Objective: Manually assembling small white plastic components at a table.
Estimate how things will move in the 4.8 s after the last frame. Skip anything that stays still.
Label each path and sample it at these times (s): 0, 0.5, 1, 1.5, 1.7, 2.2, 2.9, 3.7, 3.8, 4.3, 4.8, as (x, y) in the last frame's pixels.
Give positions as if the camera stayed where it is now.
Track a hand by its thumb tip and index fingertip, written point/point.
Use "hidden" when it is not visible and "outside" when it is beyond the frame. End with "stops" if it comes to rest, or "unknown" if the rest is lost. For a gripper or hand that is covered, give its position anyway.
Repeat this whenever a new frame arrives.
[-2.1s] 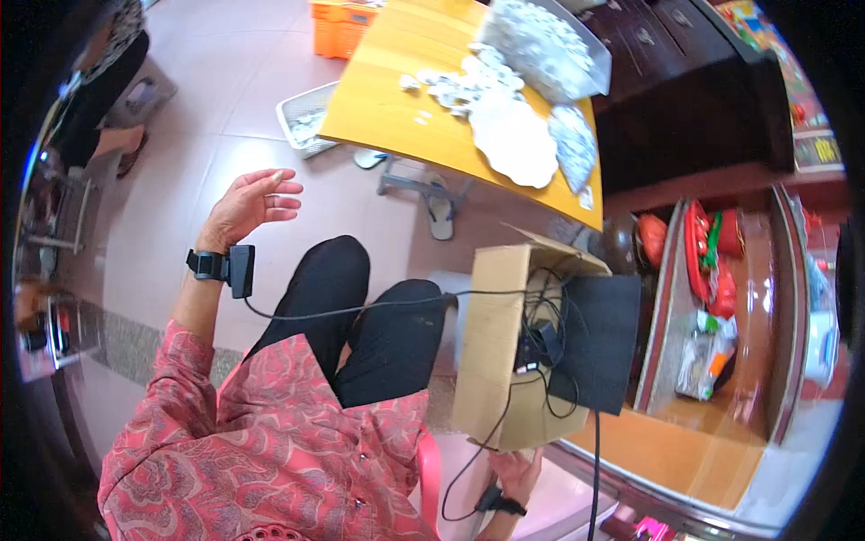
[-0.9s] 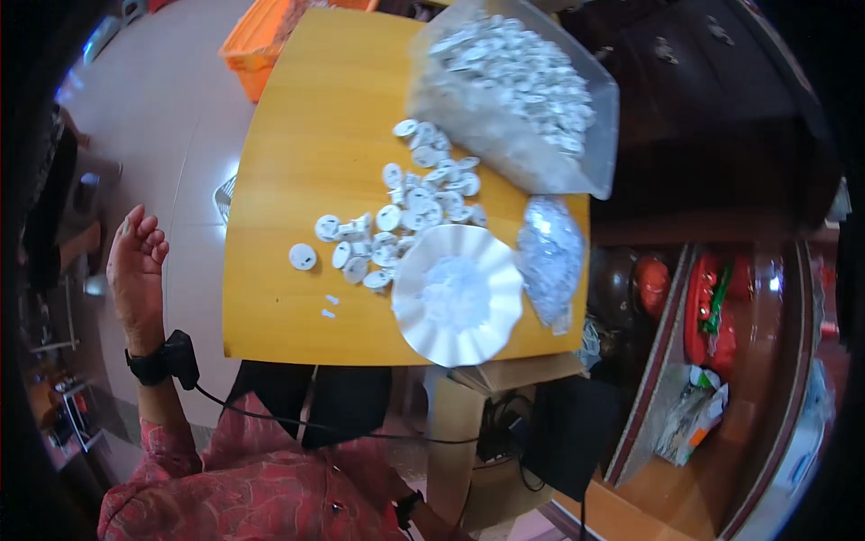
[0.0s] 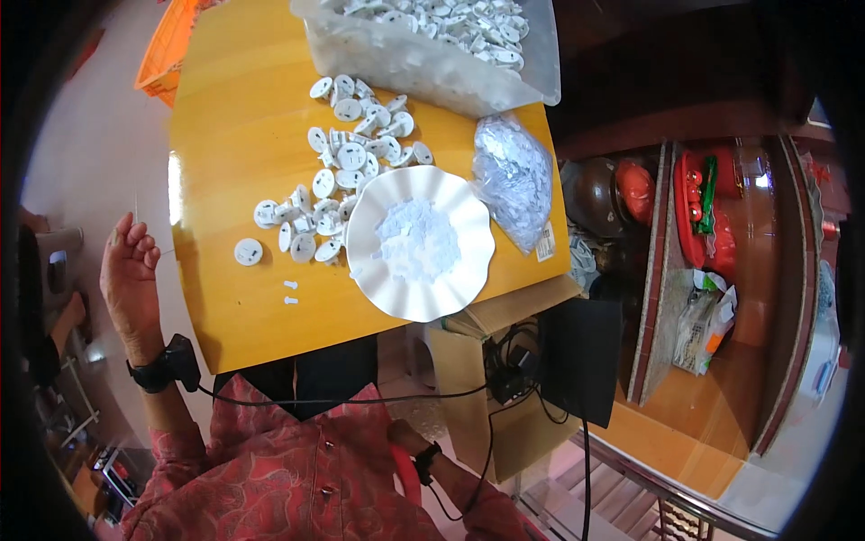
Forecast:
open cardboard box: (506, 381) (506, 381) (501, 367) (490, 389) (482, 402) (477, 427) (480, 450) (441, 540) outside stops
left hand: (115, 240)/(131, 215) (104, 244)/(122, 208) (104, 283)/(120, 239) (116, 273)/(136, 237) (119, 266)/(138, 231) (119, 260)/(138, 226) (126, 242)/(150, 209) (49, 221)/(69, 171) (71, 217)/(96, 169) (121, 226)/(148, 183) (206, 320)/(222, 295)
right hand: (380, 438)/(380, 434) (382, 412)/(375, 406) (423, 387)/(428, 385) (408, 399)/(411, 397) (404, 403)/(406, 400) (393, 406)/(392, 402) (387, 415)/(380, 410) (400, 433)/(388, 425) (398, 454)/(387, 449) (447, 499)/(443, 501) (387, 404)/(392, 395)

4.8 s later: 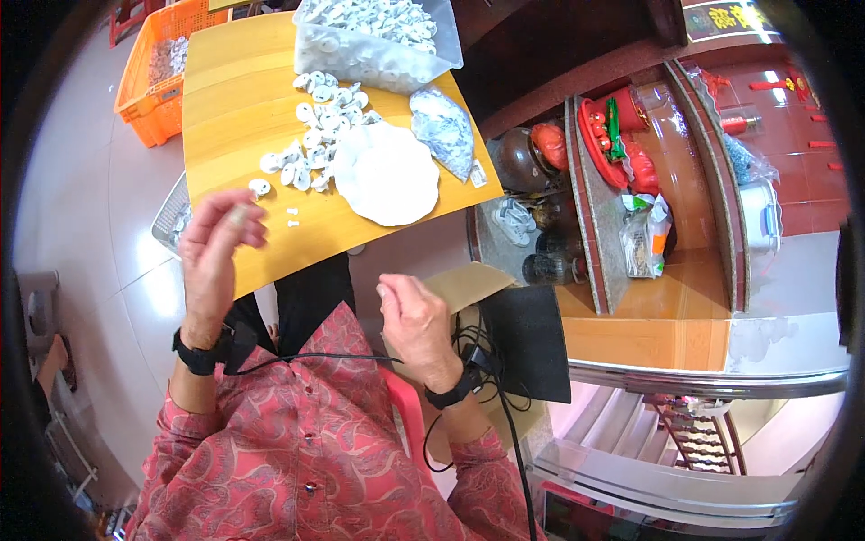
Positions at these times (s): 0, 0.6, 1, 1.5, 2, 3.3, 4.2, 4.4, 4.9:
left hand: (237, 211)/(250, 195) (468, 378)/(494, 356) (458, 420)/(495, 402) (466, 399)/(475, 392) (482, 422)/(490, 431) (457, 387)/(478, 353) (420, 320)/(420, 304) (425, 315)/(421, 308) (460, 257)/(463, 250)
right hand: (384, 287)/(386, 279) (569, 157)/(562, 150) (487, 114)/(480, 111) (418, 105)/(413, 103) (500, 144)/(487, 137) (687, 71)/(677, 59) (508, 114)/(492, 110) (519, 147)/(505, 145) unknown

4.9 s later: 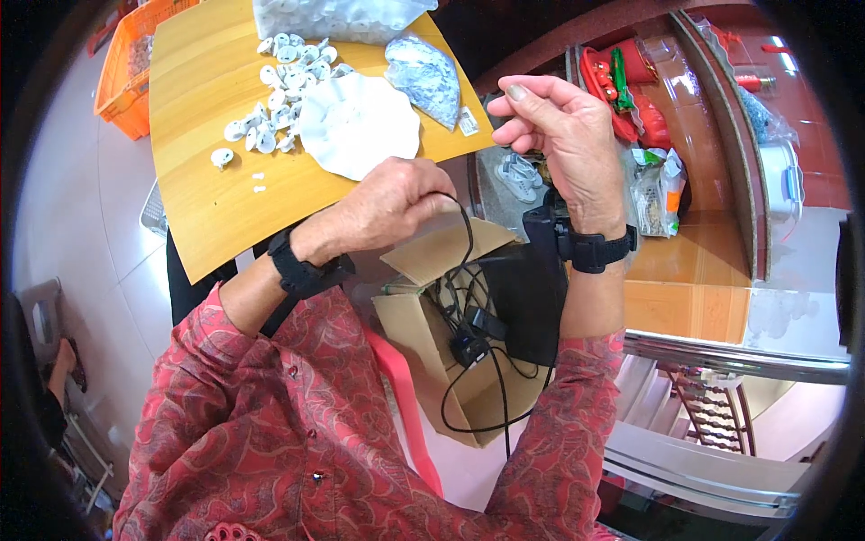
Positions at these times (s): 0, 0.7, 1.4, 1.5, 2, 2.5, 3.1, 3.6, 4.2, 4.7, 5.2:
black strap-on camera with cable: (565, 241) (565, 241) (565, 241) (565, 241) (565, 241) (565, 241) (550, 263) (531, 251) (496, 248) (489, 264) (472, 289)
left hand: (442, 209)/(446, 202) (372, 233)/(380, 220) (387, 205)/(392, 195) (391, 209)/(396, 199) (375, 215)/(380, 208) (383, 248)/(383, 241) (555, 294)/(543, 239) (534, 276)/(532, 237) (504, 260)/(490, 251) (494, 260)/(483, 263) (493, 280)/(481, 279)

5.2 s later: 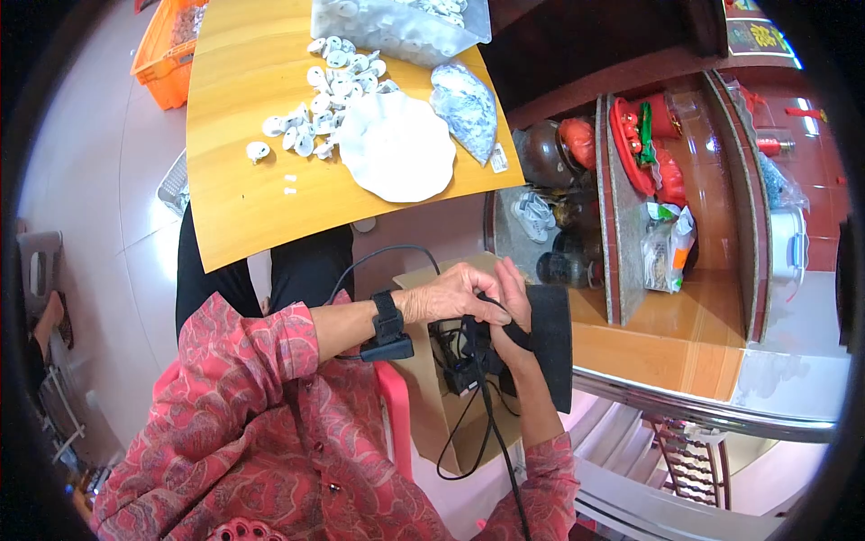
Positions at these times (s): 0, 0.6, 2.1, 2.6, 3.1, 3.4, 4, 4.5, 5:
black strap-on camera with cable: (484, 325) (475, 285) (265, 117) (202, 152) (198, 161) (203, 166) (205, 164) (237, 154) (273, 171)
left hand: (504, 319)/(492, 316) (501, 262)/(488, 268) (235, 79)/(255, 75) (177, 113)/(187, 116) (170, 124)/(181, 127) (176, 130)/(188, 132) (179, 132)/(191, 126) (209, 117)/(221, 118) (254, 132)/(265, 134)
right hand: (484, 294)/(507, 256) (498, 360)/(497, 332) (522, 284)/(521, 289) (491, 327)/(488, 317) (480, 368)/(479, 361) (462, 384)/(485, 361) (456, 383)/(486, 361) (470, 387)/(494, 397) (449, 417)/(480, 393)

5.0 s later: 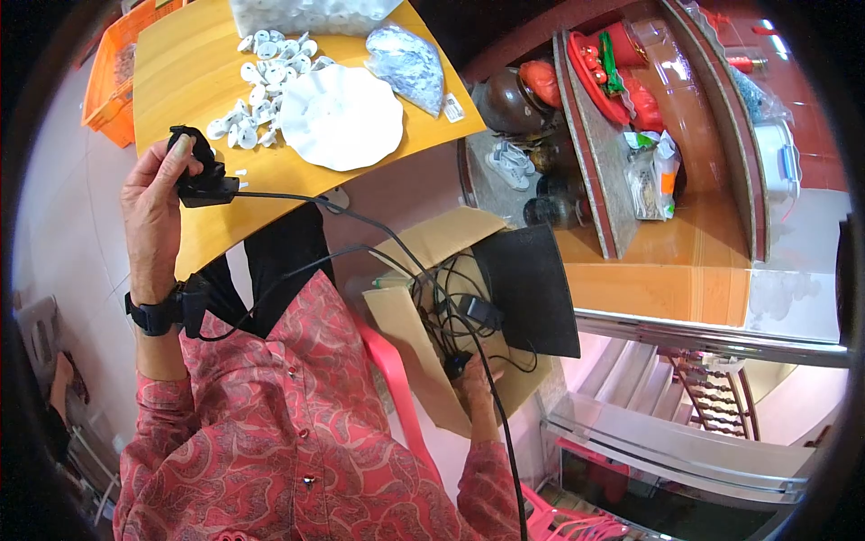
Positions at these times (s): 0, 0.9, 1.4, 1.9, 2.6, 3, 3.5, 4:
black strap-on camera with cable: (203, 176) (110, 135) (124, 152) (140, 173) (123, 181) (129, 181) (138, 178) (183, 183)
left hand: (178, 147)/(190, 145) (69, 129)/(86, 104) (86, 142)/(98, 118) (116, 147)/(127, 144) (91, 163)/(100, 152) (101, 173)/(103, 149) (107, 163)/(113, 143) (161, 153)/(170, 147)
right hand: (458, 378)/(483, 347) (508, 268)/(520, 267) (499, 241)/(490, 236) (480, 295)/(495, 262) (420, 386)/(428, 395) (463, 351)/(464, 355) (465, 317)/(462, 320) (491, 352)/(491, 354)

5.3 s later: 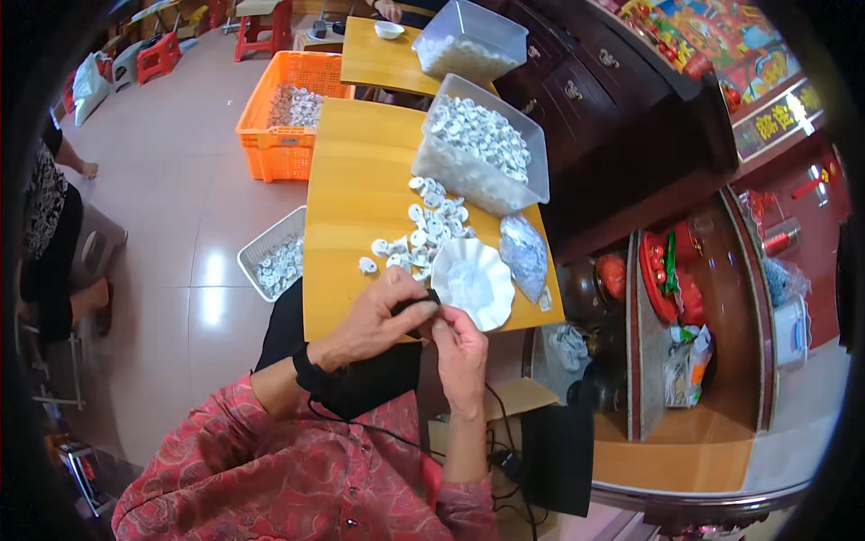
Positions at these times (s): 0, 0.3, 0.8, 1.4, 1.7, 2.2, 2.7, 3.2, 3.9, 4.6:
black strap-on camera with cable: (416, 308) (434, 301) (471, 305) (477, 322) (487, 338) (480, 355) (483, 320) (470, 345) (479, 346) (479, 346)
left hand: (427, 309)/(423, 299) (445, 313)/(439, 301) (464, 333)/(465, 317) (480, 350)/(472, 347) (497, 364)/(486, 359) (505, 385)/(497, 379) (485, 345)/(461, 285) (476, 354)/(481, 327) outside (469, 536)/(511, 520)
right hand: (439, 319)/(431, 309) (426, 317)/(426, 315) (472, 301)/(483, 284) (464, 307)/(503, 268) (490, 312)/(538, 274) (569, 273)/(567, 271) (516, 237)/(512, 234) (523, 232)/(521, 235) (497, 249)/(501, 253) (526, 283)/(527, 274)

